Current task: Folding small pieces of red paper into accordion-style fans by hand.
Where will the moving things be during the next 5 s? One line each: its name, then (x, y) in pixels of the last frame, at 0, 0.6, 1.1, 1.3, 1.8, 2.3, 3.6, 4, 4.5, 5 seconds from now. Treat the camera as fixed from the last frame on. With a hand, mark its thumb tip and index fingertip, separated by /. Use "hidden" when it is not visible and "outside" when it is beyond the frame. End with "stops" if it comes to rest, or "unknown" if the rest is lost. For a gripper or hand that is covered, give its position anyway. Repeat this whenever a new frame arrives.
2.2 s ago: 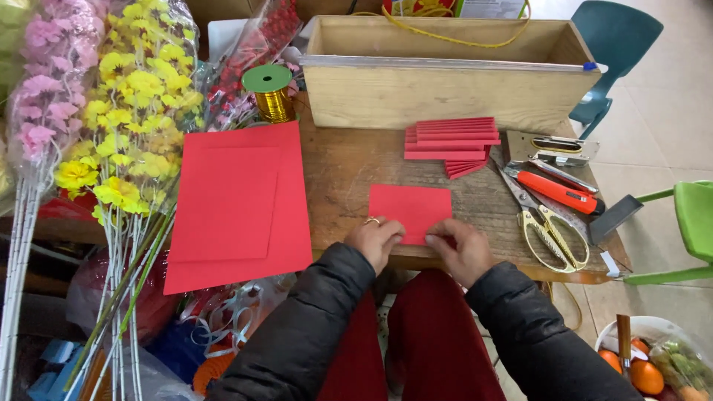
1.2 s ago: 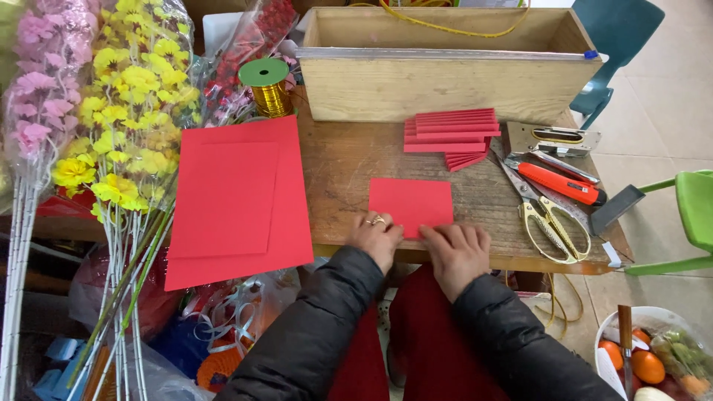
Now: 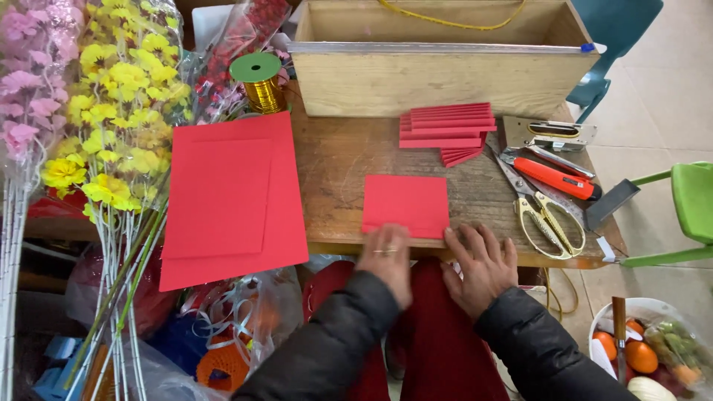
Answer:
small red paper with accordion folds: (405, 206) (408, 237) (431, 202) (411, 208) (405, 211) (405, 209) (405, 209) (406, 209) (405, 210) (416, 225)
left hand: (400, 282)/(404, 232) (389, 299)/(389, 281) (377, 285)/(378, 264) (406, 252)/(395, 225) (400, 236)/(402, 239) (400, 233)/(397, 226) (410, 270)/(404, 227) (408, 275)/(403, 228) (404, 288)/(397, 229) (386, 284)/(381, 242)
right hand: (446, 267)/(446, 230) (426, 273)/(420, 273) (451, 216)/(451, 193) (445, 222)/(432, 207) (426, 244)/(422, 236) (424, 226)/(426, 223) (412, 254)/(412, 225) (439, 251)/(438, 226) (447, 251)/(441, 223) (446, 274)/(458, 248)

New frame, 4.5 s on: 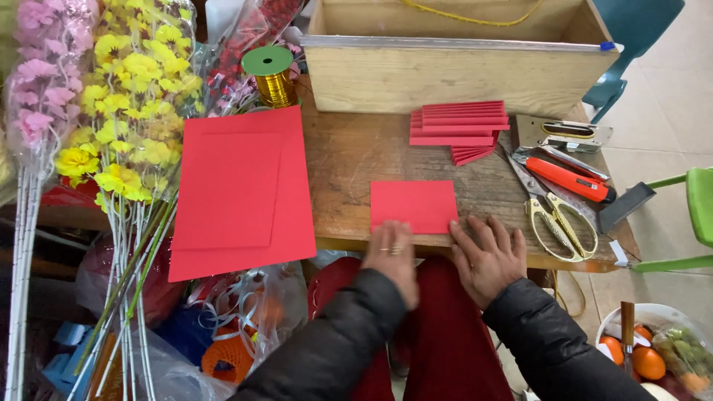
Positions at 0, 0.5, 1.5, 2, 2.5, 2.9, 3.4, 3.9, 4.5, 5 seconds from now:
small red paper with accordion folds: (413, 207) (425, 223) (419, 205) (399, 211) (406, 206) stops
left hand: (410, 285)/(404, 226) (393, 281)/(388, 239) (406, 219)/(406, 221) (408, 241)/(406, 232) (398, 223)/(396, 217) (398, 226)/(395, 219) (398, 227)/(395, 221) (398, 229)/(395, 222) (370, 231)/(368, 209) (412, 255)/(403, 218)
right hand: (455, 249)/(450, 222) (454, 273)/(467, 247) (442, 228)/(438, 211) (427, 236)/(426, 232) (420, 219)/(418, 214) (422, 221)/(421, 216) (421, 223)/(422, 220) (412, 239)/(410, 223) (410, 248)/(409, 220) (413, 249)/(416, 220)

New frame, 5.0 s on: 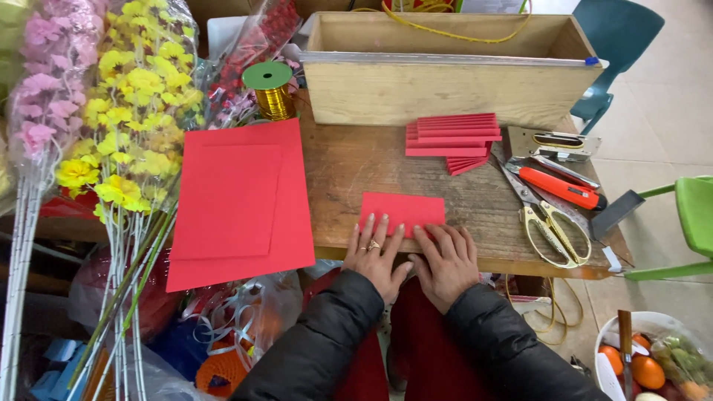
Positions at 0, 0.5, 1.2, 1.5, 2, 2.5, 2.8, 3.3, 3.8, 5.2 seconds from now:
small red paper with accordion folds: (402, 215) (402, 214) (402, 212) (402, 216) (406, 240) (428, 208) (426, 216) (413, 219) stops
left hand: (411, 263)/(402, 227) (405, 266)/(405, 227) (433, 281)/(438, 230) (372, 282)/(372, 226) (382, 278)/(379, 272) (389, 287)/(388, 259) (414, 230)/(419, 208) (408, 239)/(411, 237) (409, 235)/(408, 228) (412, 251)/(406, 227)
right hand: (412, 257)/(415, 228) (410, 266)/(410, 231) (440, 273)/(443, 232) (439, 273)/(443, 233) (426, 279)/(419, 281) (444, 252)/(442, 227) (454, 225)/(446, 206) (431, 243)/(424, 235) (426, 229)/(426, 223) (426, 232)/(427, 229)

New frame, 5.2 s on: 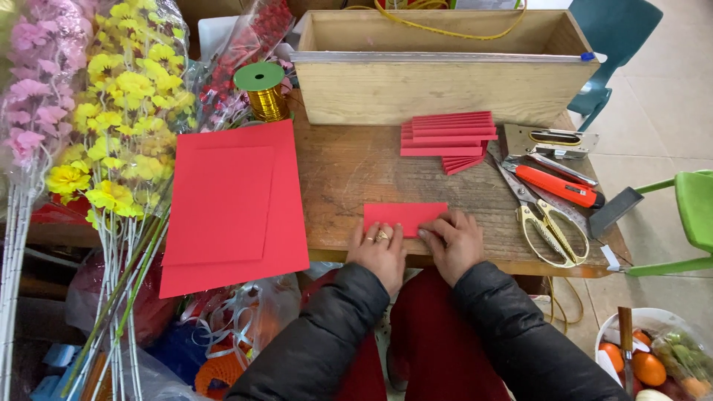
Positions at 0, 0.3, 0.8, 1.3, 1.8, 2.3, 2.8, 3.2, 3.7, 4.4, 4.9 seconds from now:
left hand: (407, 251)/(401, 227) (413, 273)/(400, 228) (406, 278)/(399, 228) (421, 287)/(422, 228) (372, 280)/(373, 228) (381, 287)/(367, 230) (387, 293)/(372, 251) (403, 230)/(407, 219) (399, 243)/(406, 239) (402, 236)/(401, 227) (403, 238)/(401, 233)
right hand: (422, 231)/(422, 229) (418, 246)/(414, 228) (431, 251)/(430, 230) (451, 251)/(444, 227) (456, 254)/(453, 230) (399, 287)/(394, 278) (433, 257)/(436, 242) (443, 228)/(435, 216) (430, 245)/(423, 239) (427, 229)/(427, 223) (424, 233)/(426, 227)

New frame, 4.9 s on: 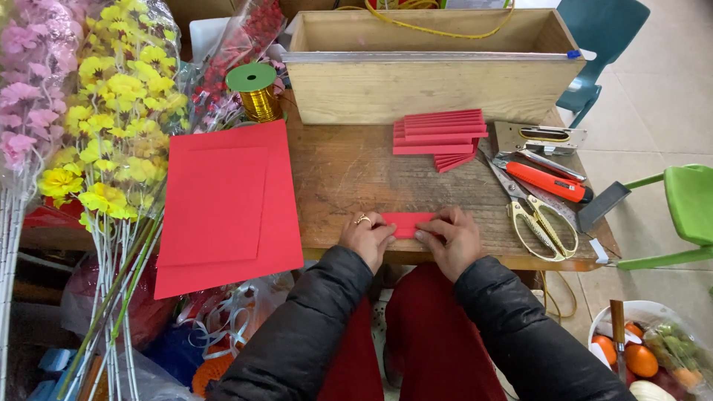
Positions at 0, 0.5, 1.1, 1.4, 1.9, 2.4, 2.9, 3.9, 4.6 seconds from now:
small red paper with accordion folds: (405, 225) (402, 226) (403, 226) (402, 225) (401, 226) (428, 255) (421, 228) (406, 234) (406, 230)
left hand: (397, 238)/(395, 232) (410, 265)/(393, 228) (406, 278)/(393, 229) (437, 291)/(432, 228) (359, 287)/(365, 229) (400, 298)/(397, 281) (407, 238)/(407, 214) (401, 239)/(401, 232) (398, 237)/(394, 230)
right hand: (417, 232)/(419, 226) (414, 247)/(412, 228) (425, 257)/(428, 230) (436, 264)/(439, 229) (442, 265)/(445, 228) (413, 273)/(408, 275) (436, 236)/(434, 218) (415, 238)/(417, 233) (418, 229)/(418, 224)

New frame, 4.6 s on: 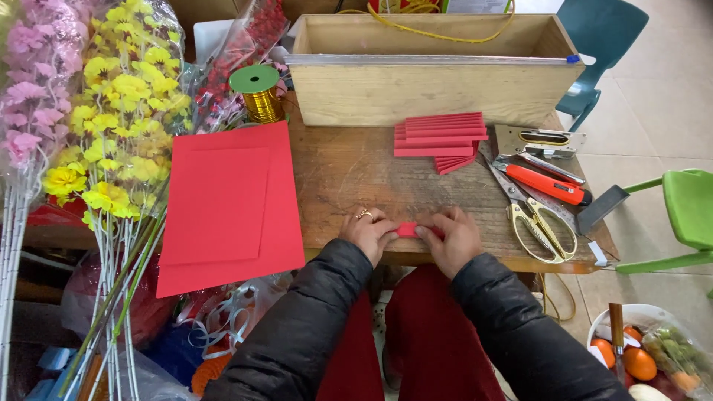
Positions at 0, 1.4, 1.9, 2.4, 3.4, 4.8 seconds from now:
small red paper with accordion folds: (407, 229) (413, 229) (411, 228) (411, 229) (404, 229) (463, 277)
left hand: (398, 236)/(395, 229) (396, 234)/(395, 231) (397, 234)/(394, 232) (401, 233)/(396, 232) (381, 270)/(362, 226) (430, 287)/(430, 280)
right hand: (419, 228)/(419, 223) (450, 236)/(439, 228) (406, 254)/(404, 228) (436, 255)/(433, 231) (448, 258)/(449, 227) (457, 296)/(456, 288)

